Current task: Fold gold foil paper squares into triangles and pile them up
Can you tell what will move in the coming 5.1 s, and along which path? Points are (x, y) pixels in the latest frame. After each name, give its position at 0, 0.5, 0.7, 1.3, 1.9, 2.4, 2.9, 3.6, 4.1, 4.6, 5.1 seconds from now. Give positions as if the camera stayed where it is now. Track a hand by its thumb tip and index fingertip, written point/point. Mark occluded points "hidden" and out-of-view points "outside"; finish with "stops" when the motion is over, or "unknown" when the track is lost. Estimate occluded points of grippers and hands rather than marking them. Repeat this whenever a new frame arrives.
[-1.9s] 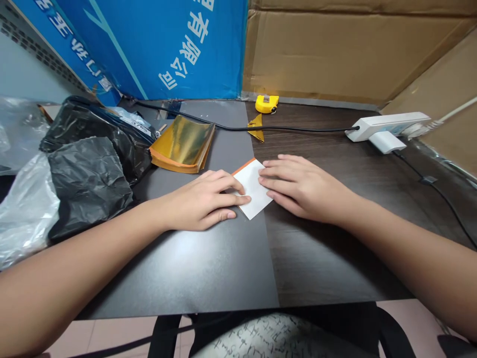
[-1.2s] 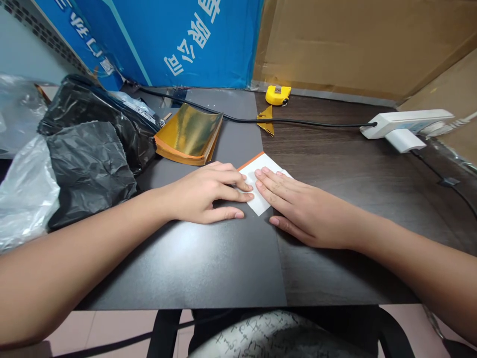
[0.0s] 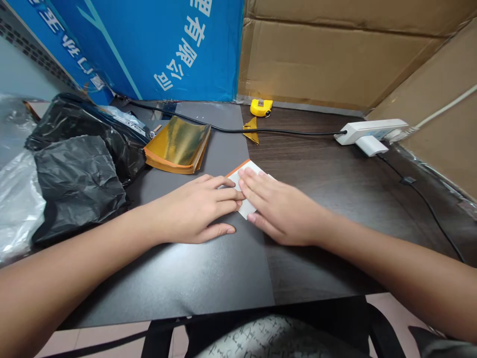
left hand: (235, 230)/(238, 211) (233, 218)/(231, 214) (230, 208)/(225, 209) (231, 206)/(230, 200) (229, 204)/(237, 202) (239, 196)/(251, 186) (235, 210)/(244, 200) (238, 218)/(252, 204) (239, 221)/(253, 205) stops
right hand: (251, 211)/(243, 178) (258, 199)/(245, 174) (258, 204)/(241, 182) (256, 195)/(241, 185) (255, 202)/(247, 193) (248, 202)/(245, 197) (257, 201)/(250, 197) (256, 203)/(255, 199) stops

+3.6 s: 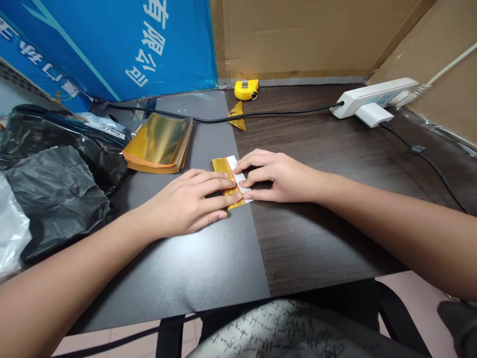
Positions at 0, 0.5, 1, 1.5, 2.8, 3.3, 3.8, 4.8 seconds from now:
left hand: (227, 214)/(241, 197) (227, 217)/(242, 198) (226, 215)/(243, 198) (226, 215)/(244, 199) (220, 224)/(230, 209) (219, 209)/(225, 207) (212, 179)/(210, 180) (219, 207)/(224, 195)
right hand: (244, 196)/(244, 192) (245, 194)/(243, 196) (245, 195)/(243, 196) (244, 196)/(242, 194) (239, 201)/(231, 196) (239, 201)/(228, 198) (240, 202)/(226, 198) (251, 193)/(241, 191)

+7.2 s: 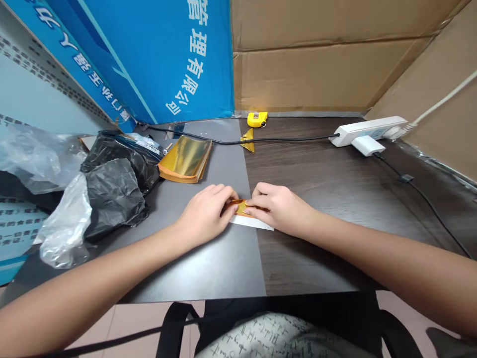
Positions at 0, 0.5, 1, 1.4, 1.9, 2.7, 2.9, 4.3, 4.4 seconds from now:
left hand: (233, 205)/(232, 204) (233, 209)/(239, 206) (231, 212)/(238, 207) (227, 206)/(229, 206) (230, 209)/(236, 209) (230, 211)/(232, 213) (230, 212)/(231, 214) (224, 210)/(231, 212) (224, 210)/(230, 212)
right hand: (246, 209)/(246, 209) (246, 208)/(245, 208) (245, 210)/(238, 203) (246, 209)/(239, 203) (246, 209)/(241, 208) (246, 211)/(236, 209) stops

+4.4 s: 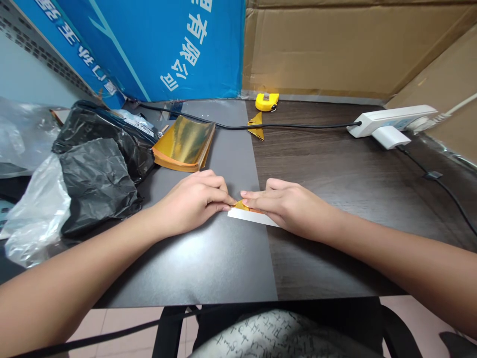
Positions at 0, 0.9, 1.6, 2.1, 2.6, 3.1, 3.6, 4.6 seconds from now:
gold foil paper square with white back: (252, 212) (252, 211) (255, 210) (256, 210) (256, 210) (256, 211) (256, 213) (257, 225)
left hand: (229, 204)/(236, 206) (221, 207)/(230, 216) (239, 220)/(238, 205) (241, 220)/(236, 211) (235, 215)/(240, 205) (231, 213)/(239, 206) (230, 217)/(226, 218) (233, 218)/(244, 206)
right hand: (255, 206)/(242, 207) (254, 204)/(243, 209) (256, 202)/(248, 200) (256, 203)/(246, 198) (260, 211)/(240, 207) (262, 209)/(240, 207) (262, 213)/(241, 210) (276, 219)/(269, 215)

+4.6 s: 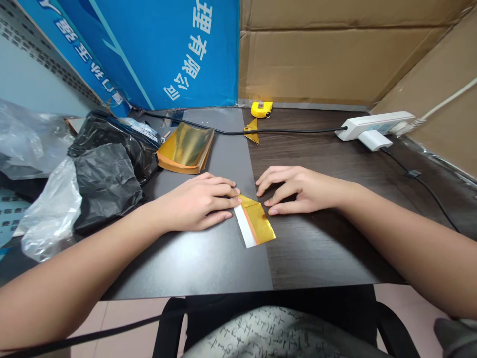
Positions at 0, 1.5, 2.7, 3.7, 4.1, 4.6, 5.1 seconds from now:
gold foil paper square with white back: (253, 221) (250, 198) (245, 195) stops
left hand: (231, 215)/(241, 205) (237, 208)/(239, 211) (239, 201)/(230, 204) (236, 197)/(228, 204) (236, 197)/(228, 205) (236, 198)/(227, 205) (235, 200)/(227, 200)
right hand: (270, 215)/(264, 211) (261, 202)/(261, 205) (248, 200)/(257, 208) (248, 197)/(260, 207) (249, 197)/(261, 207) (249, 199)/(254, 204) (249, 200)/(249, 207)

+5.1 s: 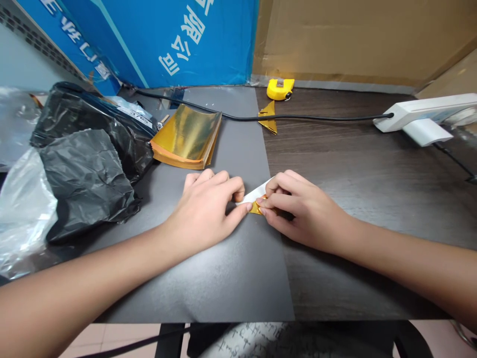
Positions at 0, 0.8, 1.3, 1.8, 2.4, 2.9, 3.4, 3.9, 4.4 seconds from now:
gold foil paper square with white back: (259, 200) (268, 198) (269, 198) (269, 196) (259, 255) (263, 221) (265, 217) stops
left hand: (248, 204)/(237, 203) (256, 223)/(254, 216) (257, 220)/(259, 211) (253, 217)/(254, 212) (282, 340)/(263, 305) (273, 263)/(264, 256) (269, 254)/(261, 250) (269, 248)/(265, 248) (267, 245)/(262, 248)
right hand: (266, 206)/(265, 214) (276, 216)/(266, 218) (288, 232)/(276, 229) (281, 227)/(265, 217) (294, 297)/(296, 291) (277, 250)/(275, 247) (285, 258)/(274, 256) (290, 262)/(274, 258) (291, 264)/(272, 257)

